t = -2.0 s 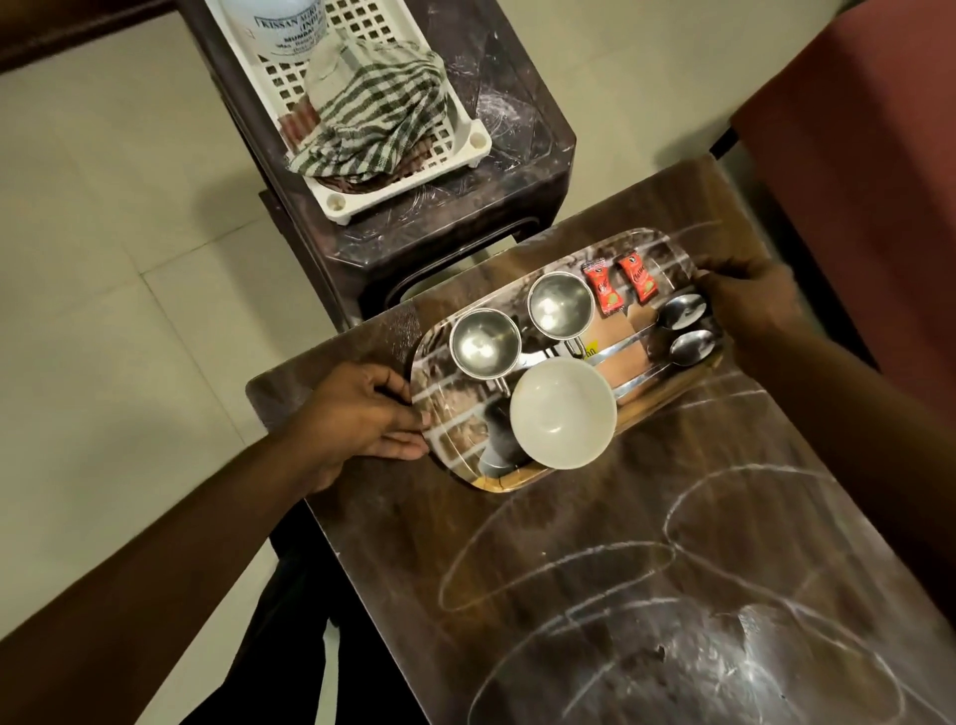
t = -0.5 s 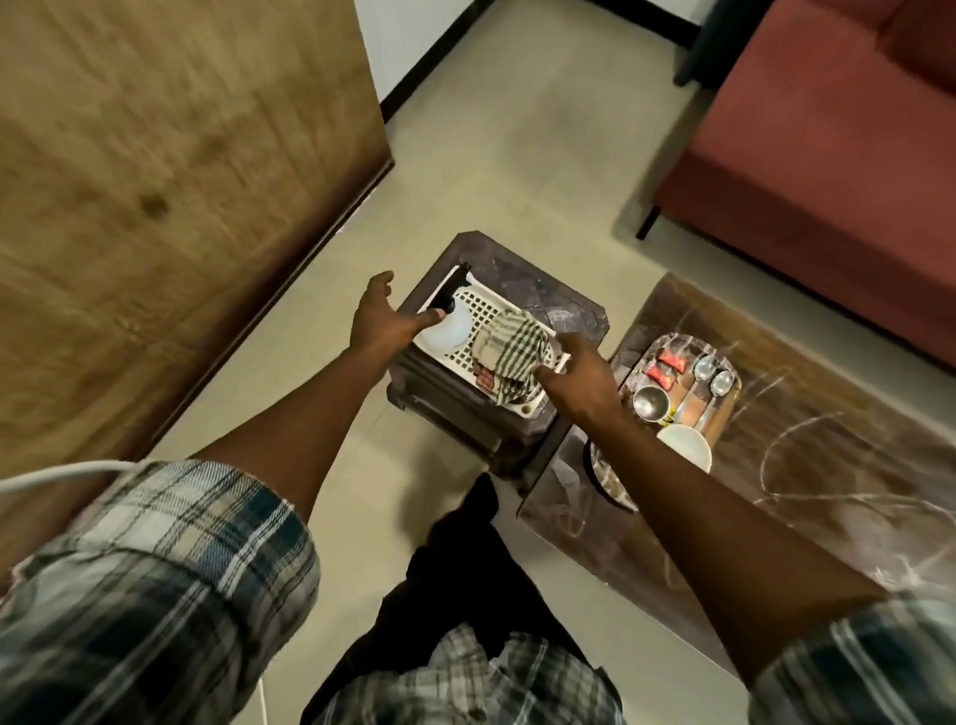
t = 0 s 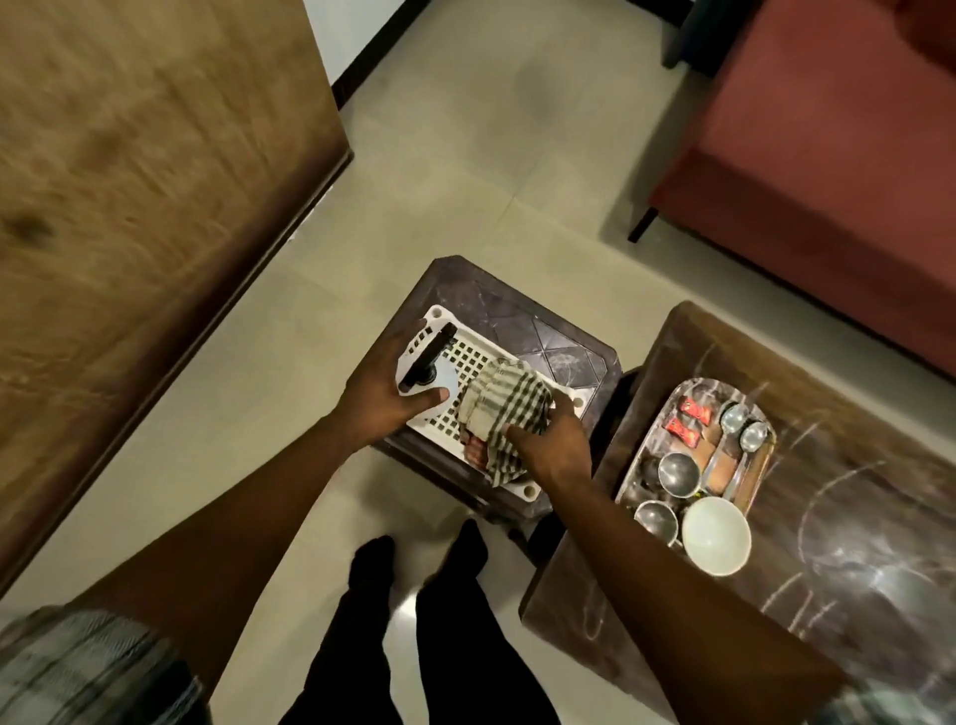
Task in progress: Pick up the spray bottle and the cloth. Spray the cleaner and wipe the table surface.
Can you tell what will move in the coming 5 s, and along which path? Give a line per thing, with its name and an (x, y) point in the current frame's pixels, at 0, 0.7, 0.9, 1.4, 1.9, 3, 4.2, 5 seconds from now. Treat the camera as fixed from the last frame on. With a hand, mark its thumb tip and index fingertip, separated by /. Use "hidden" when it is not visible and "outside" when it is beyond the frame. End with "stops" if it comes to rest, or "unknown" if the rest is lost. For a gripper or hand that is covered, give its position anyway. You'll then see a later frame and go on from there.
white spray bottle with black trigger: (430, 377) (521, 286) (707, 176) hidden hidden outside outside outside
cream and dark checked cloth: (505, 411) (556, 444) (640, 504) outside hidden outside outside outside
left hand: (447, 395)/(423, 324) (582, 244)/(588, 205) (926, 68)/(895, 29) unknown
right hand: (512, 429)/(548, 395) (572, 469)/(583, 457) (687, 548)/(702, 516) unknown

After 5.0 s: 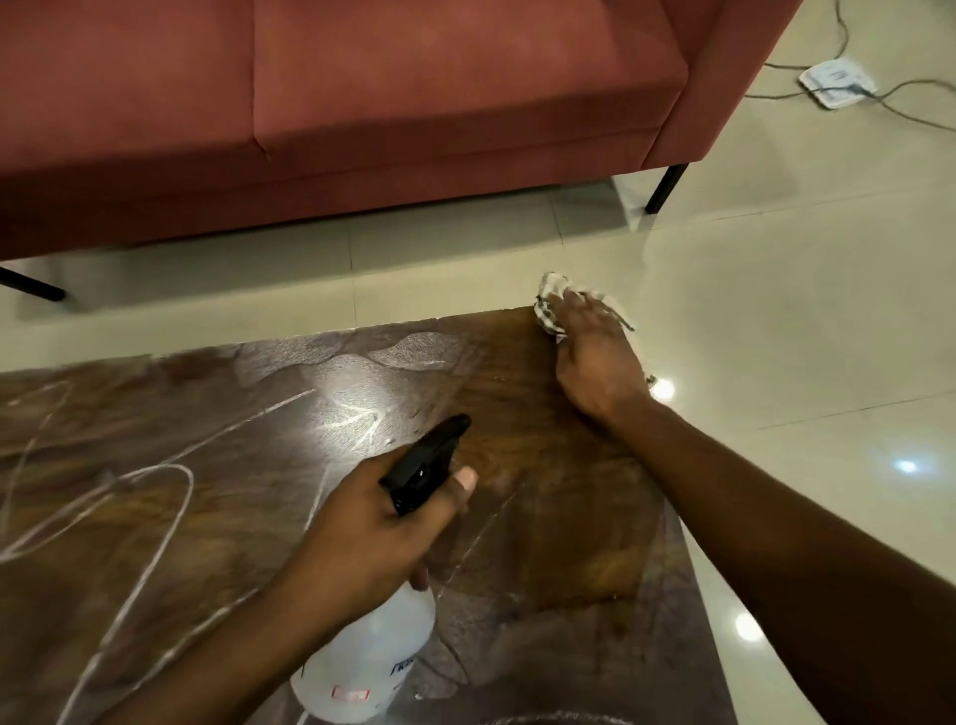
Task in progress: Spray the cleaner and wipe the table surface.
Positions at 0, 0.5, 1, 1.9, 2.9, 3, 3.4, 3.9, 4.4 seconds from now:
white spray bottle with black trigger: (373, 613) outside outside outside outside outside outside outside outside
cream and dark checked cloth: (575, 306) (598, 411) (763, 689) outside outside outside (678, 607) (531, 668) outside
left hand: (475, 467)/(470, 463) (432, 644)/(425, 651) outside outside outside outside outside outside outside
right hand: (571, 341)/(556, 292) (603, 493)/(570, 443) (789, 702)/(775, 634) outside/(740, 698) outside outside (685, 681)/(678, 608) outside/(553, 656) outside

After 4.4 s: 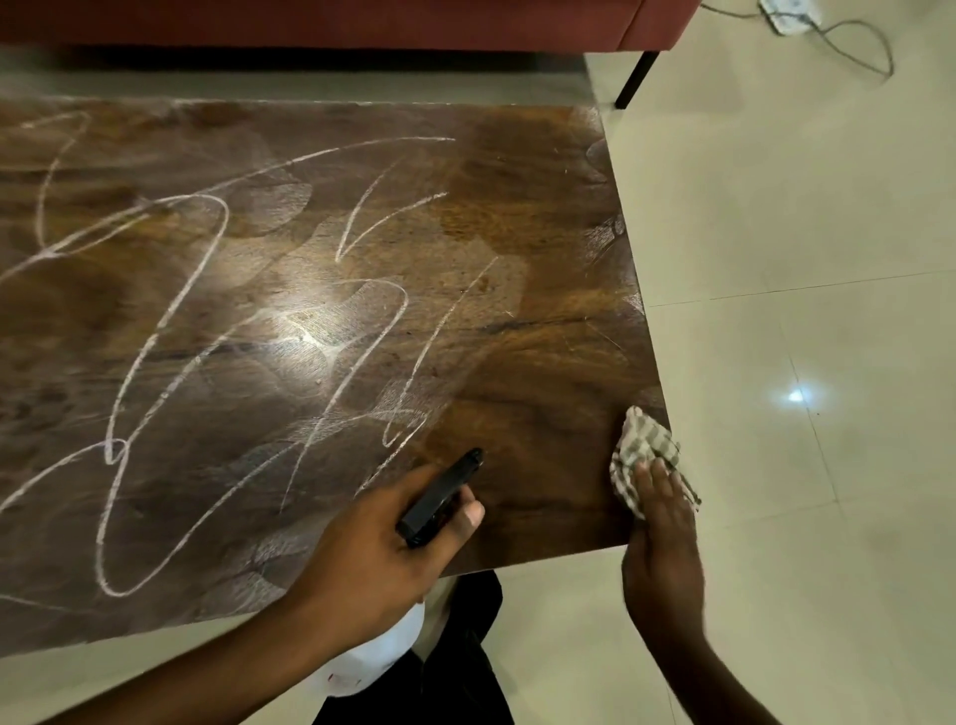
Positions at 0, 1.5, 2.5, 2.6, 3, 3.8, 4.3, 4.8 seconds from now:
white spray bottle with black trigger: (384, 616) (277, 271) (172, 295) (154, 301) (146, 371) (190, 508) (160, 593) (193, 633)
cream and dark checked cloth: (647, 460) (597, 232) (368, 144) (483, 98) (300, 240) (589, 300) (584, 305) (431, 471)
left hand: (480, 507)/(475, 492) (331, 161)/(337, 175) (237, 212)/(249, 223) (223, 210)/(238, 224) (247, 272)/(251, 270) (313, 405)/(304, 436) (274, 482)/(292, 493) (246, 618)/(278, 577)
right hand: (652, 526)/(647, 470) (576, 269)/(600, 240) (392, 174)/(377, 143) (476, 124)/(482, 94) (321, 291)/(284, 268) (584, 343)/(584, 311) (560, 348)/(564, 311) (481, 508)/(430, 484)

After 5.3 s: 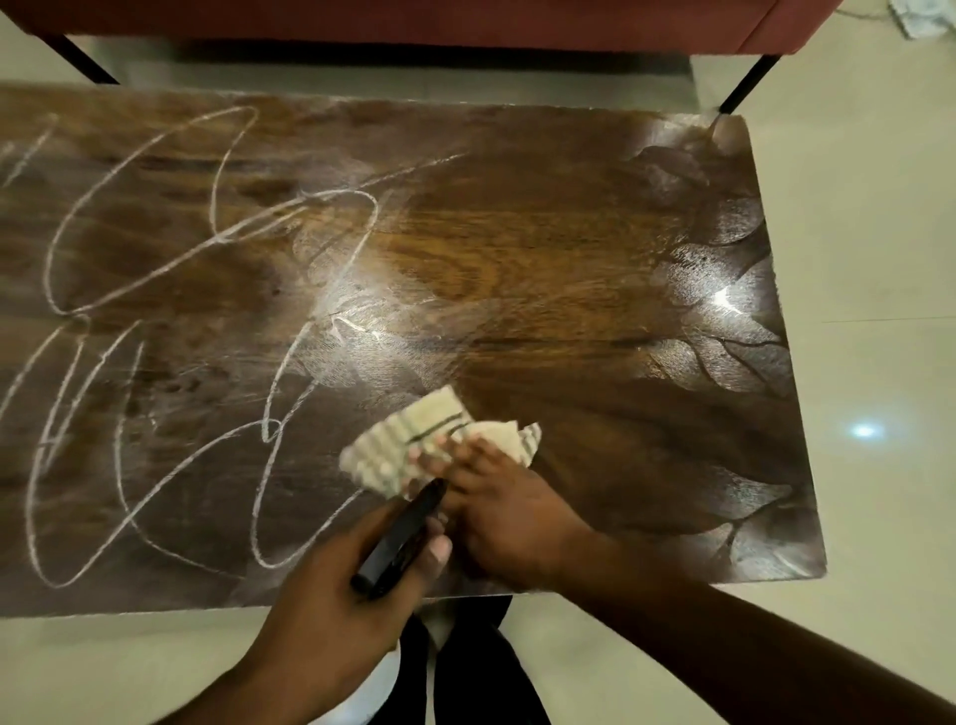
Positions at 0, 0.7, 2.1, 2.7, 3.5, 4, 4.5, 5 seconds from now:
white spray bottle with black trigger: (370, 658) (349, 628) (139, 526) (249, 275) (114, 351) (114, 349) (58, 317) (44, 311)
cream and dark checked cloth: (426, 444) (463, 482) (442, 398) (588, 227) (583, 224) (369, 220) (510, 105) (191, 224)
left hand: (445, 546)/(448, 498) (420, 485)/(421, 469) (214, 384)/(219, 367) (310, 146)/(307, 161) (226, 255)/(234, 259) (188, 257)/(209, 255) (128, 219)/(158, 227) (119, 215)/(138, 218)
right hand: (464, 510)/(431, 478) (440, 569)/(405, 530) (429, 450)/(416, 407) (566, 266)/(577, 235) (563, 267)/(574, 221) (347, 287)/(327, 239) (487, 120)/(503, 87) (230, 236)/(205, 214)

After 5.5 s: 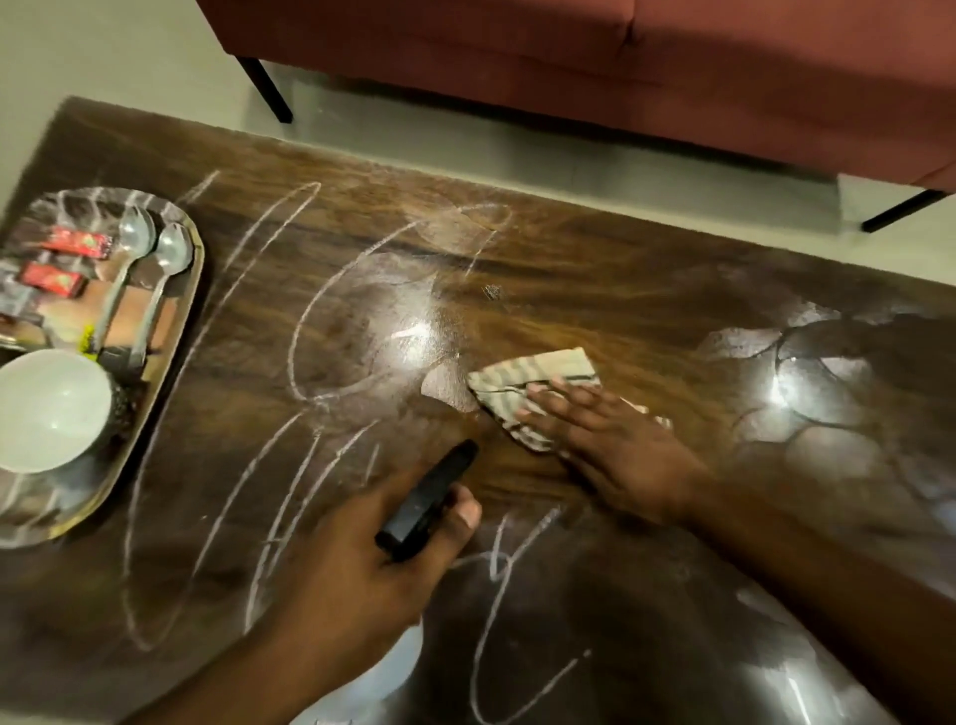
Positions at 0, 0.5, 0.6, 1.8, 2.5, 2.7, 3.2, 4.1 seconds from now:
white spray bottle with black trigger: (376, 650) outside outside outside outside outside outside (284, 441)
cream and dark checked cloth: (541, 392) (765, 561) (763, 569) (511, 547) (643, 699) (422, 686) (434, 537) (504, 339)
left hand: (480, 494)/(470, 490) outside outside outside outside outside (202, 682)/(213, 655) (360, 310)/(362, 320)
right hand: (566, 440)/(532, 395) (721, 595)/(741, 547) (718, 604)/(738, 551) (488, 616)/(478, 543) outside/(595, 679) outside/(401, 707) (409, 600)/(408, 525) (471, 396)/(458, 342)

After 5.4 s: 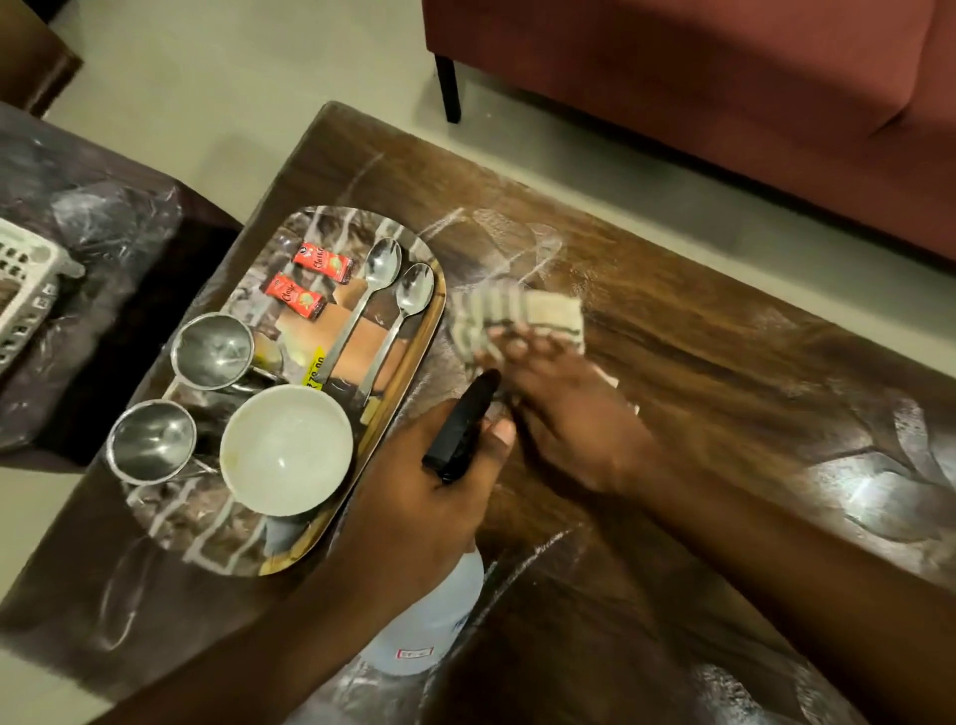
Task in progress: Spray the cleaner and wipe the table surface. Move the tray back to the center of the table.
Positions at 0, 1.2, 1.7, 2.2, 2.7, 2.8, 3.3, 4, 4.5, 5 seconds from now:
white spray bottle with black trigger: (427, 590) outside outside outside outside outside outside outside stops
cream and dark checked cloth: (520, 332) (653, 510) outside outside (449, 526) (361, 616) (307, 712) (325, 716) stops
left hand: (509, 428)/(503, 442) outside outside outside outside outside outside/(58, 709) outside (140, 554)/(155, 528) (166, 538)/(169, 523)
right hand: (516, 397)/(485, 349) (606, 564)/(612, 491) outside outside (406, 610)/(396, 529) (342, 708)/(326, 626) outside/(269, 721) outside/(286, 649) (382, 250)/(393, 217) (409, 228)/(394, 232)

